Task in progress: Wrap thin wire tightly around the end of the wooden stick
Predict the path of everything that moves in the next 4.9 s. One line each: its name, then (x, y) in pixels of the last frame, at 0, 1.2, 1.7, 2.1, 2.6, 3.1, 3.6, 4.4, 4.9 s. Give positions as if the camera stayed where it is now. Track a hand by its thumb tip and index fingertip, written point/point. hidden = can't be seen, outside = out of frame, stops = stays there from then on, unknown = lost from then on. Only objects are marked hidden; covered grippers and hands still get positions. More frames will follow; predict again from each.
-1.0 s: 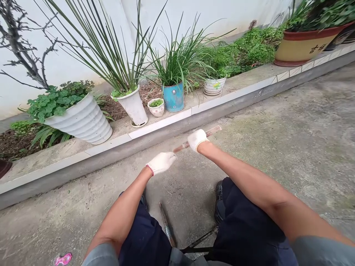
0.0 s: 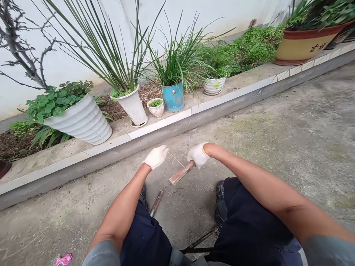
wooden stick wrapped with wire: (190, 166) (190, 131) (180, 155) (200, 138) (177, 142) (190, 164) (197, 130) (191, 129) (178, 160)
short stick with wire coil: (156, 205) (158, 203) (158, 202) (158, 196) (155, 191) (155, 186) (161, 185) (175, 172) (181, 171)
thin metal wire: (177, 160) (179, 144) hidden hidden hidden (178, 160) (182, 144) (179, 144) (178, 145)
left hand: (168, 150)/(168, 154) (179, 160)/(177, 167) (172, 156)/(171, 162) (178, 159)/(176, 165) (174, 156)/(173, 163) (171, 154)/(170, 157) (181, 162)/(179, 168) (178, 161)/(176, 167) (168, 155)/(168, 159)
right hand: (198, 166)/(196, 163) (189, 139)/(190, 135) (185, 160)/(186, 157) (197, 146)/(196, 142) (177, 150)/(181, 147) (196, 166)/(194, 164) (195, 136)/(196, 132) (190, 135)/(192, 131) (187, 168)/(187, 166)

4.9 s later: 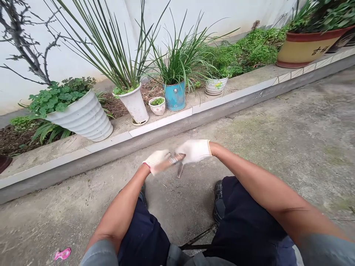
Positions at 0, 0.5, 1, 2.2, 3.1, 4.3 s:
wooden stick wrapped with wire: (179, 157) (201, 144) (180, 131) (191, 163) (175, 153) (199, 139)
short stick with wire coil: (181, 169) (189, 169) (194, 179) (199, 191) (187, 217) (173, 223)
thin metal wire: (179, 143) (177, 144) (176, 146) (177, 158) hidden hidden
left hand: (168, 153)/(168, 157) (173, 158)/(172, 162) (178, 165)/(177, 171) (167, 151)/(168, 155) (169, 155)/(168, 160) (176, 156)/(178, 158)
right hand: (188, 166)/(187, 164) (197, 153)/(197, 148) (180, 138)/(183, 135) (199, 166)/(198, 163) (179, 161)/(180, 157) (199, 146)/(198, 143)

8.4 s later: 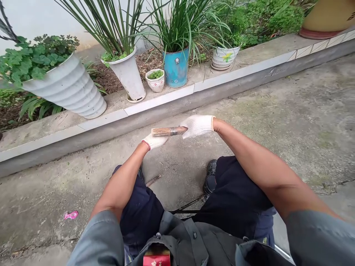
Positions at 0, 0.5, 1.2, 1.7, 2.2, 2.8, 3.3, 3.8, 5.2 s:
wooden stick wrapped with wire: (176, 131) (185, 123) (196, 113) (178, 118) (187, 123) (197, 129) (188, 105) (182, 139) (192, 102)
thin metal wire: hidden hidden hidden (174, 126) hidden hidden (180, 121) hidden (183, 118)
left hand: (170, 136)/(168, 141) (172, 134)/(170, 140) (176, 133)/(174, 139) (176, 135)/(174, 142) (172, 131)/(170, 137) (171, 131)/(169, 138) (180, 138)/(180, 144) (174, 135)/(171, 142) (183, 133)/(182, 139)

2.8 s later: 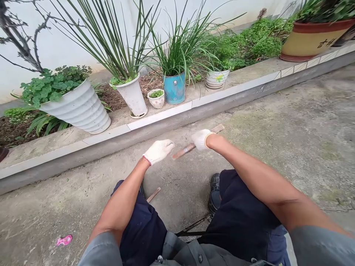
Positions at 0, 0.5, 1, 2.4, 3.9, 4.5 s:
wooden stick wrapped with wire: (197, 143) (188, 121) (183, 153) (191, 118) (191, 109) (190, 113)
thin metal wire: hidden (181, 135) hidden (184, 133) (179, 142) (174, 138)
left hand: (173, 145)/(171, 152) (181, 153)/(182, 158) (175, 149)/(173, 156) (184, 147)/(184, 153) (172, 157)/(172, 160) (162, 147)/(162, 149)
right hand: (194, 150)/(196, 146) (187, 128)/(192, 127) (190, 158)/(191, 153) (193, 125)/(196, 124) (182, 124)/(184, 120) (181, 126)/(185, 122)

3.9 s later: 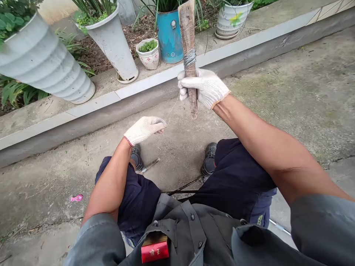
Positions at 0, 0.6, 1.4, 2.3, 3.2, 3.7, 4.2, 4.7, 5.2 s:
wooden stick wrapped with wire: (190, 59) (188, 69) (180, 74) (184, 87) (176, 105) (206, 119) (179, 143) (161, 159) (150, 174)
thin metal wire: (172, 109) (167, 104) (161, 110) (157, 116) (155, 139) (160, 179) (149, 214) (138, 200) (131, 201)
left hand: (165, 127)/(165, 130) (153, 116)/(153, 119) (143, 124)/(147, 123) (127, 116)/(133, 114) (127, 150)/(130, 149) (121, 193)/(126, 191) (116, 204)/(116, 201) (94, 216)/(91, 206) (106, 209)/(107, 199)
right hand: (177, 84)/(181, 79) (176, 88)/(182, 83) (171, 95)/(176, 89) (177, 115)/(179, 111) (173, 127)/(178, 123) (187, 157)/(184, 140) unknown

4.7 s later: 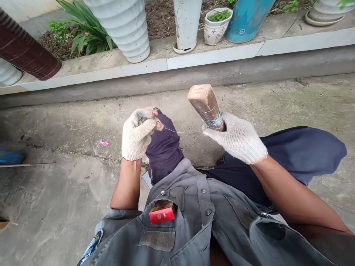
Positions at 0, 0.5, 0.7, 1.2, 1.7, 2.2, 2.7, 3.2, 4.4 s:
wooden stick wrapped with wire: (209, 111) (192, 123) (186, 132) (193, 119) (204, 122) (170, 101) (159, 86) (162, 82) outside
thin metal wire: (182, 132) (168, 138) (164, 141) (161, 148) (159, 157) (150, 146) (143, 130) (142, 145) (74, 113)
left hand: (158, 121)/(152, 118) (147, 137)/(150, 130) (143, 142)/(147, 135) (141, 148)/(142, 139) (142, 152)/(141, 144) (142, 154)/(144, 145) (135, 146)/(136, 137) (141, 151)/(140, 142) (147, 152)/(146, 139)
right hand: (204, 130)/(208, 126) (190, 137)/(192, 129) (184, 143)/(186, 136) (178, 147)/(177, 141) (180, 163)/(177, 154) (163, 142)/(157, 126) (157, 142)/(142, 118) (161, 142)/(143, 115) (67, 149)/(75, 130)

